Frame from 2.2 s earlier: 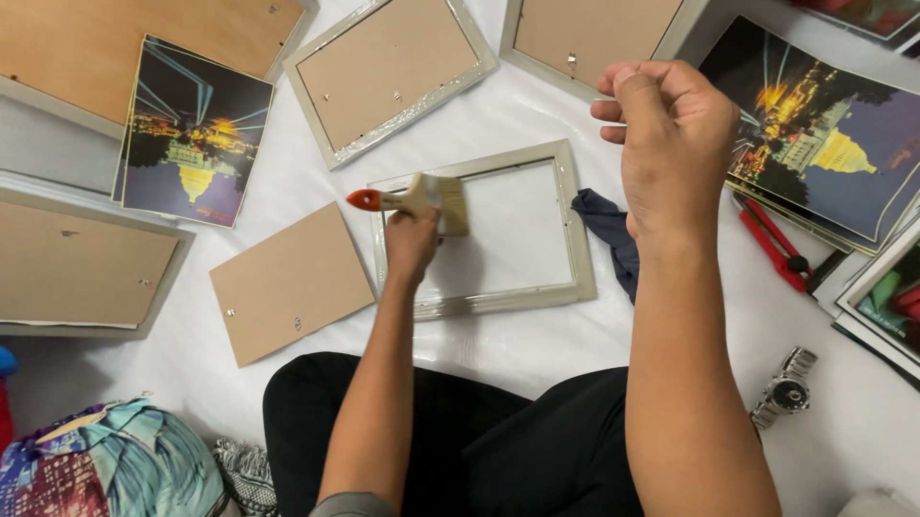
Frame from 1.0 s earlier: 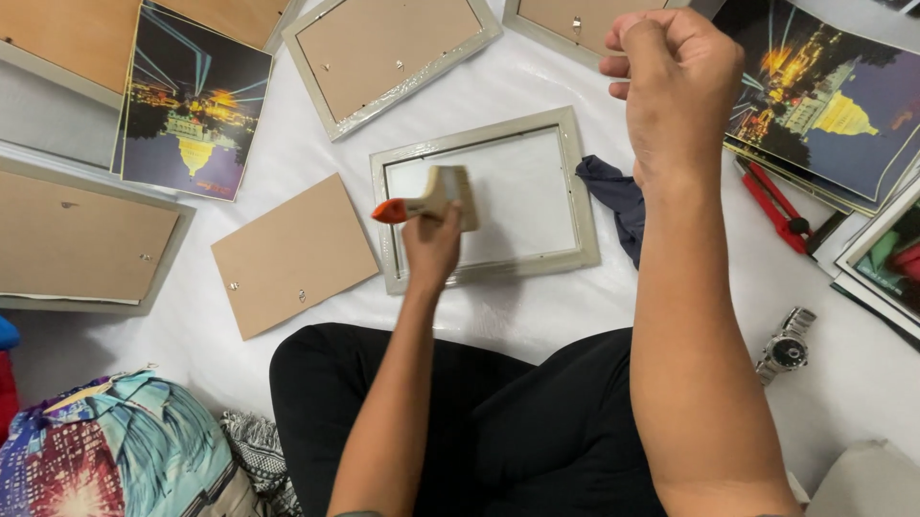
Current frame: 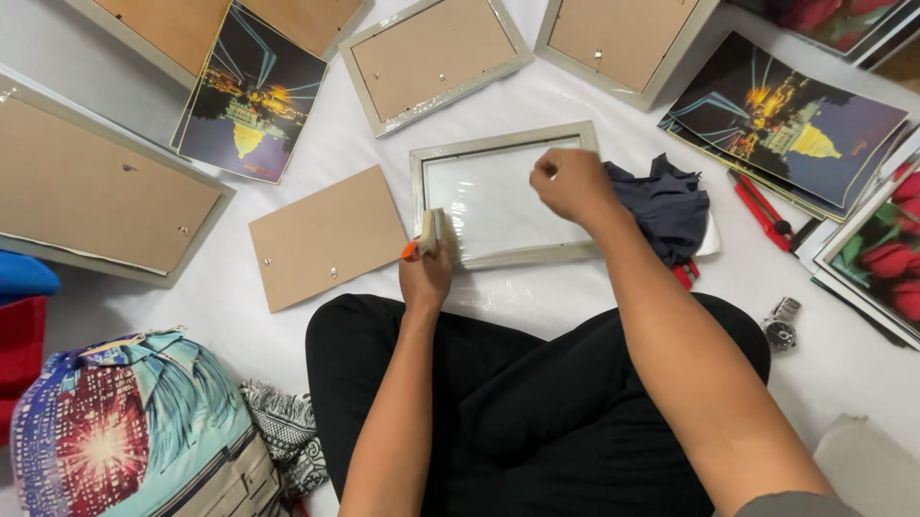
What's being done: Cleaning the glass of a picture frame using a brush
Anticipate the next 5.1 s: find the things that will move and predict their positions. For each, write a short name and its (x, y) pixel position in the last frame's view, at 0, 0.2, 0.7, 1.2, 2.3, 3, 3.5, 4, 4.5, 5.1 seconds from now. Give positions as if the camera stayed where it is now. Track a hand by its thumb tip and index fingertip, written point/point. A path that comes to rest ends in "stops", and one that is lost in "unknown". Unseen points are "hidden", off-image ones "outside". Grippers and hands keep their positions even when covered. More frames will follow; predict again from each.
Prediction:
paintbrush with orange-tipped wooden handle: (427, 238) (428, 232) (415, 215) (407, 215) (421, 199) (429, 223) (419, 178) (458, 205) (486, 204) (520, 183)
left hand: (442, 242)/(434, 252) (438, 242)/(432, 242) (428, 220)/(422, 214) (417, 220)/(405, 203) (420, 225)/(406, 220) (432, 240)/(412, 246) (424, 198)/(413, 197) (458, 222)/(442, 227) (493, 226)/(473, 231) (531, 220)/(512, 223)
right hand: (538, 175)/(537, 176) (550, 203)/(553, 198) (556, 223)/(562, 212) (536, 224)/(543, 207) (530, 167)/(533, 158) (509, 222)/(513, 212) (506, 222)/(510, 212) (521, 212)/(520, 206) (540, 192)/(533, 183) (553, 147)/(544, 128)

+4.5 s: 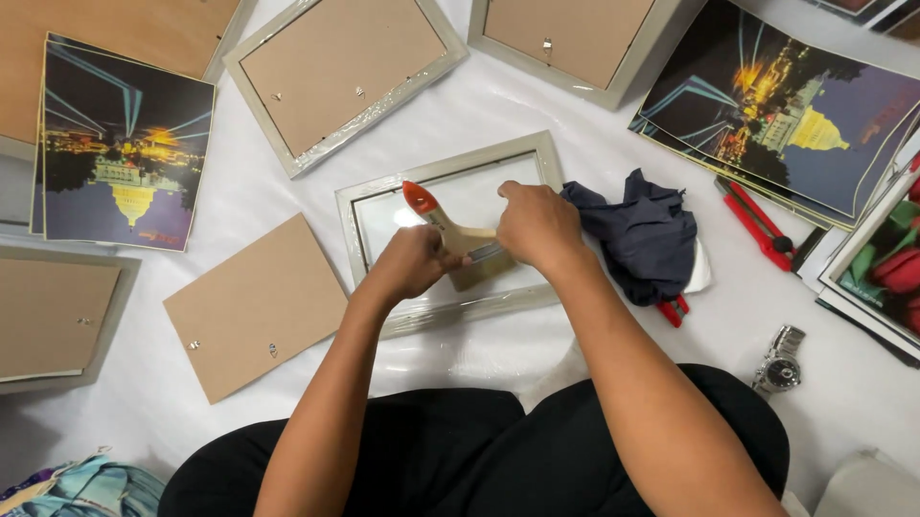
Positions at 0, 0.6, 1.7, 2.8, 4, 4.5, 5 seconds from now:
paintbrush with orange-tipped wooden handle: (451, 234) (488, 206) (407, 222) (335, 284) (493, 252) (406, 276) (461, 177)
left hand: (463, 262)/(440, 268) (507, 254)/(485, 254) (449, 231)/(436, 250) (359, 286)/(356, 310) (519, 258)/(498, 246) (431, 297)/(413, 284) (367, 322)/(359, 327)
right hand: (514, 213)/(505, 196) (524, 173)/(510, 144) (483, 162)/(491, 125) (535, 140)/(539, 116) (545, 140)/(537, 125) (454, 276)/(426, 249) (473, 219)/(476, 201)

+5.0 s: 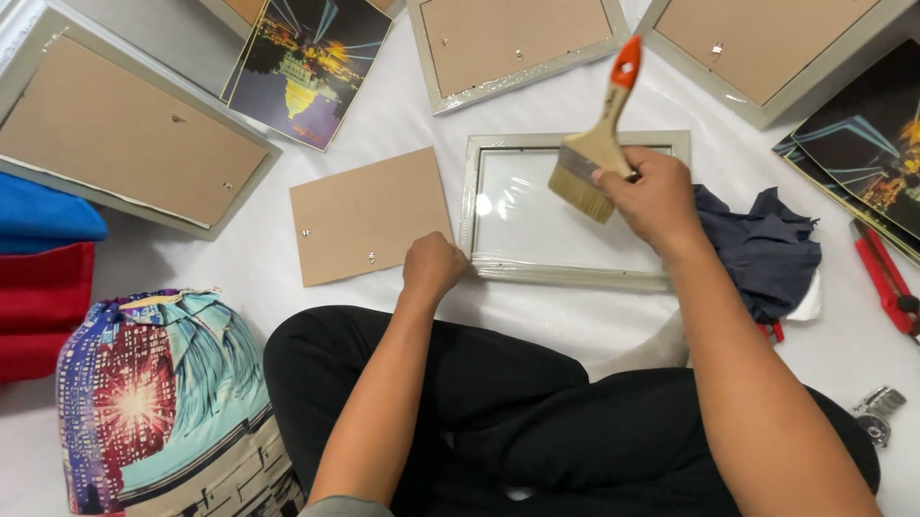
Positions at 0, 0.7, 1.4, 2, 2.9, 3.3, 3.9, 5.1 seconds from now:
paintbrush with orange-tipped wooden handle: (601, 138) (647, 158) (630, 173) (649, 165) (548, 216) (534, 212) (551, 220) (710, 146)
loose brown backing board: (371, 217) (364, 199) (362, 202) (373, 176) stops
left hand: (455, 252)/(445, 255) (467, 225)/(461, 215) (457, 293)/(421, 279) (462, 286)/(446, 186) (460, 293)/(452, 187) (460, 293)/(455, 187) (467, 287)/(458, 183) (474, 289)/(465, 185)
right hand: (598, 178)/(605, 165) (644, 191)/(656, 174) (615, 184)/(625, 179) (632, 179)/(646, 156) (531, 214)/(533, 185) (520, 225)/(523, 201) (539, 237)/(545, 217) (689, 151)/(700, 132)

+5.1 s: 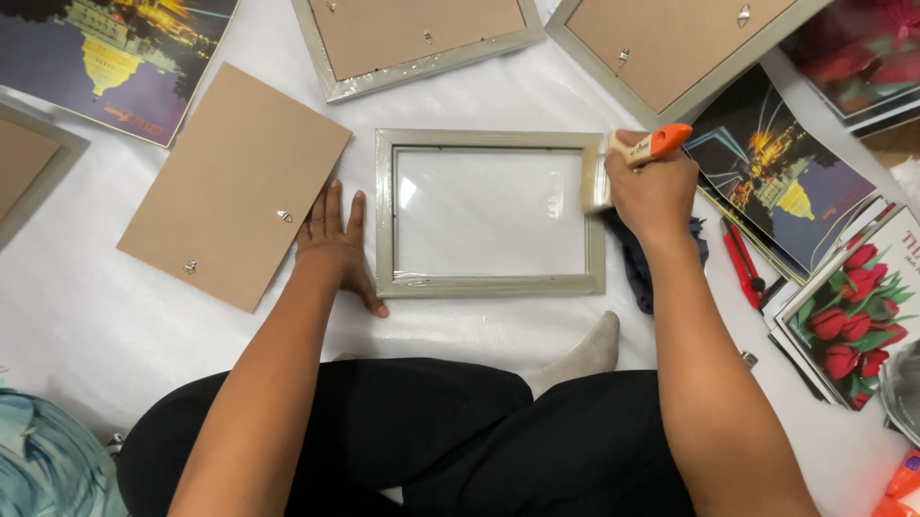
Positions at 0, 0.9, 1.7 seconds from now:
paintbrush with orange-tipped wooden handle: (627, 155) (618, 174) (435, 227)
right hand: (610, 159)/(616, 140) (604, 168)/(611, 158) (437, 226)/(440, 215)

